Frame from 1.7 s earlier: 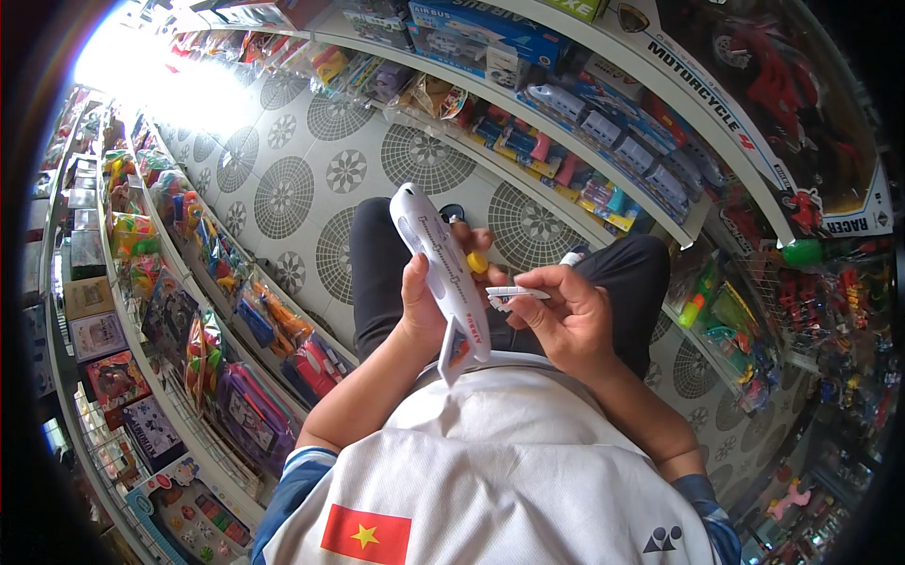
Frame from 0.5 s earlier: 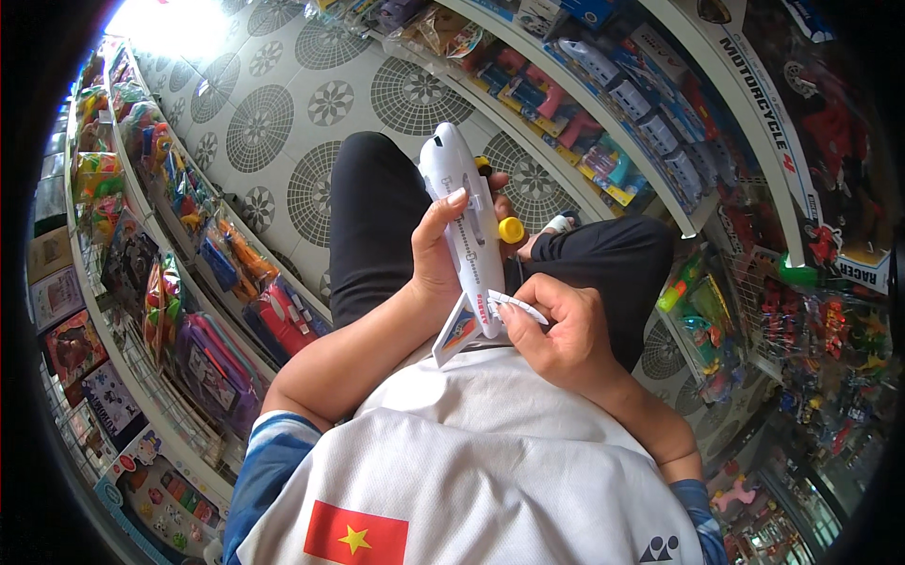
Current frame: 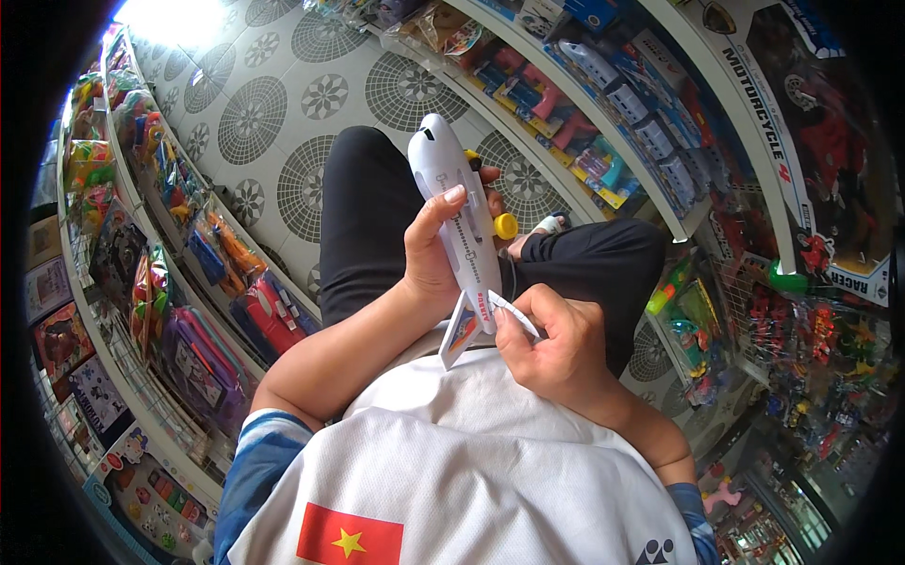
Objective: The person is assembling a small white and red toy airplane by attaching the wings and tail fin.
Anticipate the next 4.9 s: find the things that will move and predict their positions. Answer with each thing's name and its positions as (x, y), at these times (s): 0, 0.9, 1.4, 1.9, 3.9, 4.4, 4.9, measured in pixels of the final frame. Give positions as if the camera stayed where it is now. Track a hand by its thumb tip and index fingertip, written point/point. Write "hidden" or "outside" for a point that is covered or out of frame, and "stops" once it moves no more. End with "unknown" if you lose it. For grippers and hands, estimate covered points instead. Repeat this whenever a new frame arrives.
white toy airplane body: (461, 229) (467, 240) (465, 245) (467, 245) (479, 242) stops
small white tail wing piece: (513, 312) (501, 312) (498, 320) (504, 330) stops
left hand: (452, 189)/(496, 174) (473, 194)/(490, 196) (473, 203)/(493, 198) (481, 210)/(492, 205) (508, 218)/(506, 215) (504, 216)/(500, 219) (507, 209)/(503, 211)
right hand: (505, 315)/(524, 325) (502, 319)/(510, 338) (501, 330)/(515, 343) (499, 336)/(517, 349) (515, 345)/(529, 356) (510, 350)/(527, 361) (513, 342)/(529, 354)

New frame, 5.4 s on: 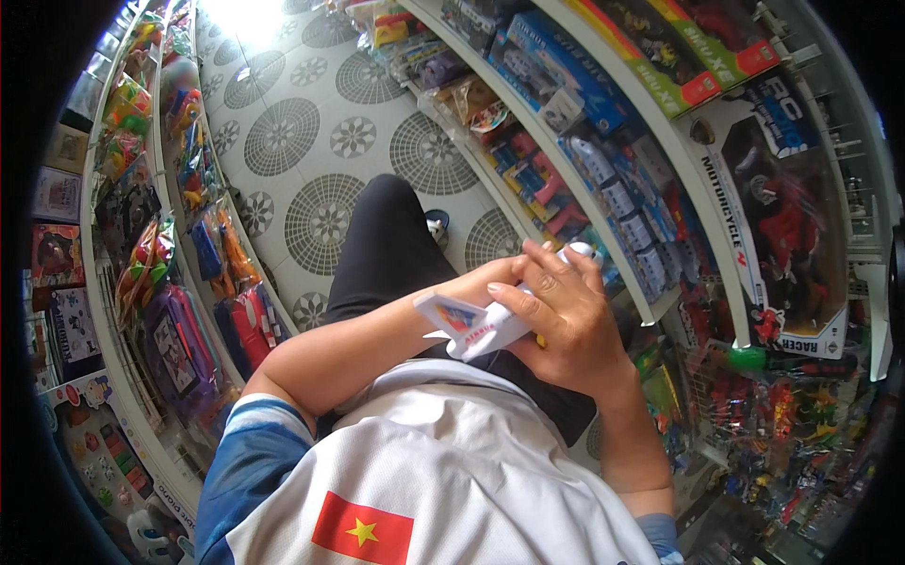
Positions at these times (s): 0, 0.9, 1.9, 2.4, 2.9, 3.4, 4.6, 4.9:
white toy airplane body: (506, 311) (537, 283) (523, 287) (519, 308) (527, 318) stops
small white tail wing piece: (474, 335) (548, 239) (569, 232) (583, 258) (599, 290) (598, 302) (600, 287) (602, 281)
left hand: (544, 283)/(564, 277) (516, 287)/(522, 275) (504, 269)/(542, 249) (503, 263)/(559, 286) (517, 277)/(563, 307) (528, 283)/(563, 321) (531, 262)/(562, 313) (530, 254)/(564, 313)
right hand: (508, 335)/(501, 285) (521, 305)/(561, 269) (510, 332)/(561, 252) (574, 272)/(570, 282) (571, 294)/(569, 303) (568, 306)/(563, 311) (577, 292)/(567, 294) (575, 277)/(560, 289)

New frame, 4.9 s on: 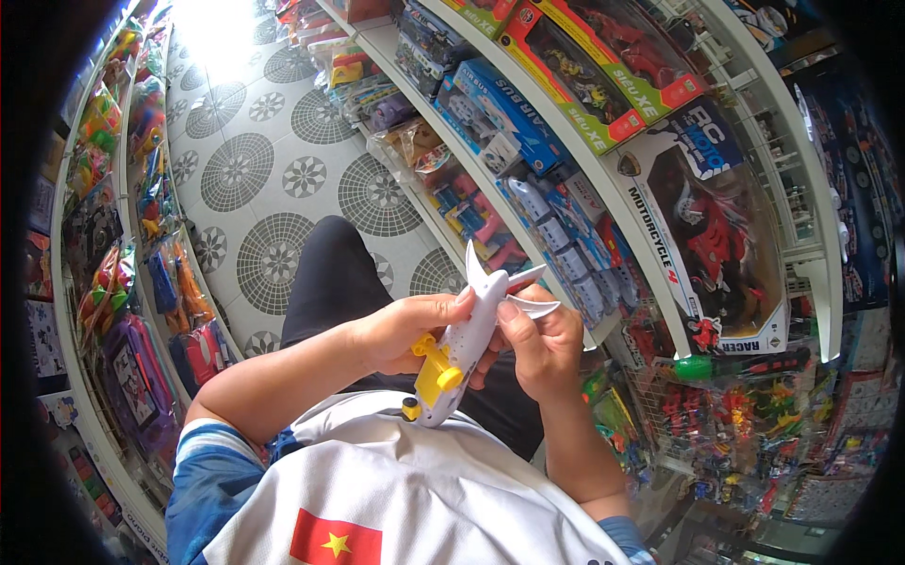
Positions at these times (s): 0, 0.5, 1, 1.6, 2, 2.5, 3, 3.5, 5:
white toy airplane body: (462, 347) (454, 342) (454, 342) (443, 340) (453, 340) (455, 339) (454, 343) (454, 345) (454, 350)
small white tail wing piece: (532, 307) (524, 308) (523, 302) (506, 299) (513, 297) (515, 296) (518, 303) (520, 309) (518, 313)
left hand: (465, 286)/(499, 338) (448, 276)/(487, 341) (446, 271)/(487, 340) (428, 265)/(474, 336) (442, 268)/(486, 339) (447, 271)/(488, 337) (449, 289)/(490, 332) (452, 303)/(489, 334) (448, 309)/(485, 339)

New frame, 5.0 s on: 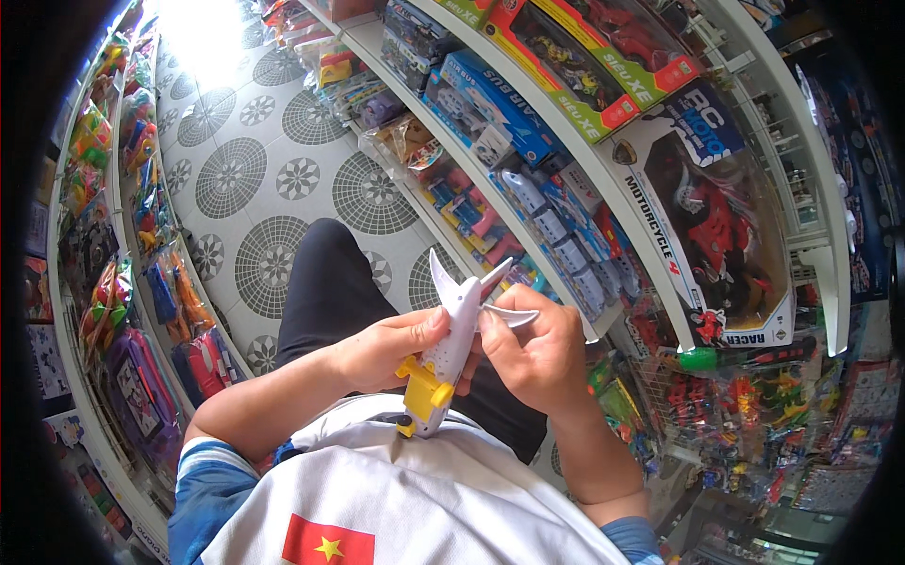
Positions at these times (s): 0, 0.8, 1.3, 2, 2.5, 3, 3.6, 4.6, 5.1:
white toy airplane body: (445, 356) (443, 351) (442, 348) (442, 347) (444, 350) (442, 350) (441, 354) (450, 358) (447, 331)
small white tail wing piece: (511, 316) (501, 310) (499, 307) (504, 300) (504, 297) (505, 301) (506, 314) (522, 331) (516, 352)
left hand: (437, 314)/(478, 343) (423, 290)/(477, 336) (420, 281)/(475, 343) (428, 280)/(476, 344) (431, 283)/(478, 340) (432, 293)/(481, 340) (433, 312)/(476, 345) (451, 333)/(487, 360) (467, 382)/(472, 340)
right hand: (483, 316)/(492, 333) (480, 312)/(482, 325) (477, 310)/(480, 324) (480, 304)/(480, 316) (483, 299)/(483, 315) (482, 305)/(470, 323) (478, 314)/(474, 329) (490, 333)/(486, 342) (500, 354)/(509, 343)

